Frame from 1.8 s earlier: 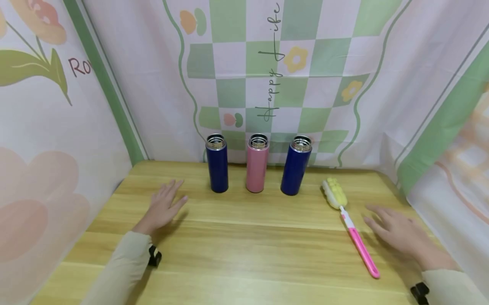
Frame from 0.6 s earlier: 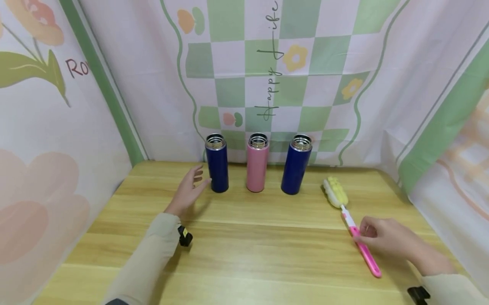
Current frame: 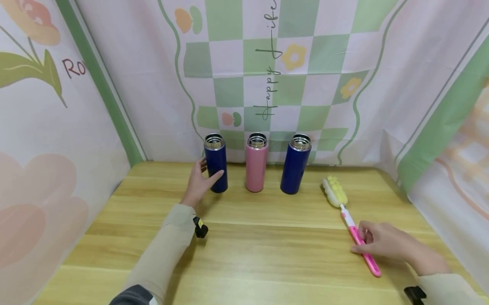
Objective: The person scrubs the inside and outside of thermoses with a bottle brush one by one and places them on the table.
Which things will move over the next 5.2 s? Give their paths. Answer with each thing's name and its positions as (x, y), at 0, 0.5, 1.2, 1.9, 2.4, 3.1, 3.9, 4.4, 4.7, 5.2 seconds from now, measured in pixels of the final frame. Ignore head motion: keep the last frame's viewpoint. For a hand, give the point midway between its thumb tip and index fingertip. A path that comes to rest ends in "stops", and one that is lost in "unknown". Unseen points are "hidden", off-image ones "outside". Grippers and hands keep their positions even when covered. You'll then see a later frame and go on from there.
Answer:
dark blue thermos: (216, 164) (217, 165) (216, 165) (216, 165) (217, 169) (213, 173) (213, 180) (225, 183) (230, 190) (233, 196)
bottle brush with pink handle and yellow sponge: (352, 226) (352, 226) (359, 217) (363, 197) (374, 194) (382, 192) (384, 192) (381, 192) (375, 192) (364, 189)
right hand: (367, 245) (368, 246) (377, 236) (400, 213) (408, 206) (416, 194) (432, 182) (427, 188) (421, 189) (414, 186)

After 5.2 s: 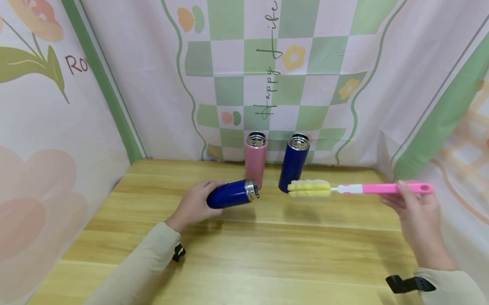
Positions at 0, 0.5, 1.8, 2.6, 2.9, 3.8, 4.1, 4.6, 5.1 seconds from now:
dark blue thermos: (232, 194) (238, 199) (245, 204) (246, 201) (247, 200) (259, 203) (257, 203) (252, 205) (249, 204)
bottle brush with pink handle and yellow sponge: (361, 188) (348, 187) (328, 189) (307, 187) (302, 188) (291, 194) (289, 194) (287, 196) (293, 192)
left hand: (235, 196) (242, 201) (251, 206) unknown
right hand: (409, 185) (396, 183) (371, 182) (349, 180) (346, 180) (318, 188) (317, 188) (329, 184) (337, 180)

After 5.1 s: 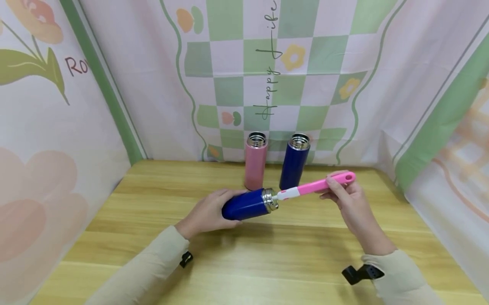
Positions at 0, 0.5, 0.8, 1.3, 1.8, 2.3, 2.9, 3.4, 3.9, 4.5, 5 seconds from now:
bottle brush with pink handle and yellow sponge: (293, 192) (304, 190) (305, 191) (306, 191) (303, 192) (301, 193) (292, 196) (284, 199) (284, 200) (283, 197) (294, 194)
right hand: (338, 180) (348, 179) (349, 180) (352, 182) (349, 184) (346, 185) (338, 187) (314, 192) (303, 194) (319, 186) (335, 184)

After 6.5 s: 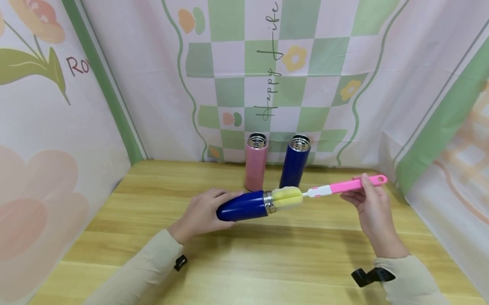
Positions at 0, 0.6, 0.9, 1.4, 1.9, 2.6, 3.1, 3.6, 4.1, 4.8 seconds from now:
dark blue thermos: (244, 206) (236, 206) (238, 207) (241, 210) (241, 209) (238, 201) (237, 199) (237, 200) (238, 203) (241, 207)
bottle brush with pink handle and yellow sponge: (325, 190) (337, 186) (331, 183) (322, 183) (322, 186) (322, 191) (323, 194) (323, 197) (322, 196) (323, 185)
right hand: (368, 178) (380, 178) (376, 177) (366, 177) (365, 180) (363, 183) (363, 184) (364, 184) (366, 182) (369, 180)

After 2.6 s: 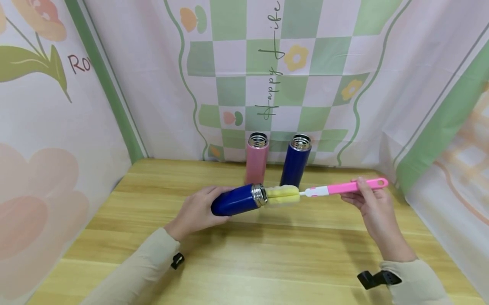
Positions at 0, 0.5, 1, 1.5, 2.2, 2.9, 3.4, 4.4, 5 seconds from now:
dark blue thermos: (238, 200) (238, 198) (238, 199) (238, 202) (241, 206) (242, 206) (241, 199) (228, 198) (229, 200)
bottle brush with pink handle and yellow sponge: (322, 191) (324, 194) (323, 197) (323, 195) (324, 185) (324, 186) (323, 192) (323, 186) (316, 183)
left hand: (242, 204) (243, 202) (243, 203) (244, 204) (246, 207) (246, 208) (246, 203) (241, 191) (240, 190)

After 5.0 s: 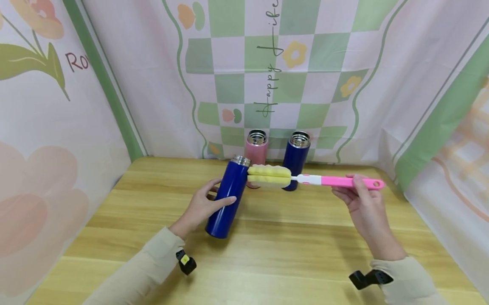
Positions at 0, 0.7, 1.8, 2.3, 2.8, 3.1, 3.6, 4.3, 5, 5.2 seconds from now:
bottle brush with pink handle and yellow sponge: (315, 180) (299, 193) (300, 195) (305, 184) (308, 180) (311, 176) (306, 181) (299, 196) (300, 207) (300, 205)
left hand: (239, 187) (231, 181) (229, 182) (234, 188) (239, 193) (240, 193) (236, 187) (228, 180) stops
right hand: (360, 177) (341, 187) (342, 186) (348, 180) (352, 178) (355, 177) (350, 180) (342, 188) stops

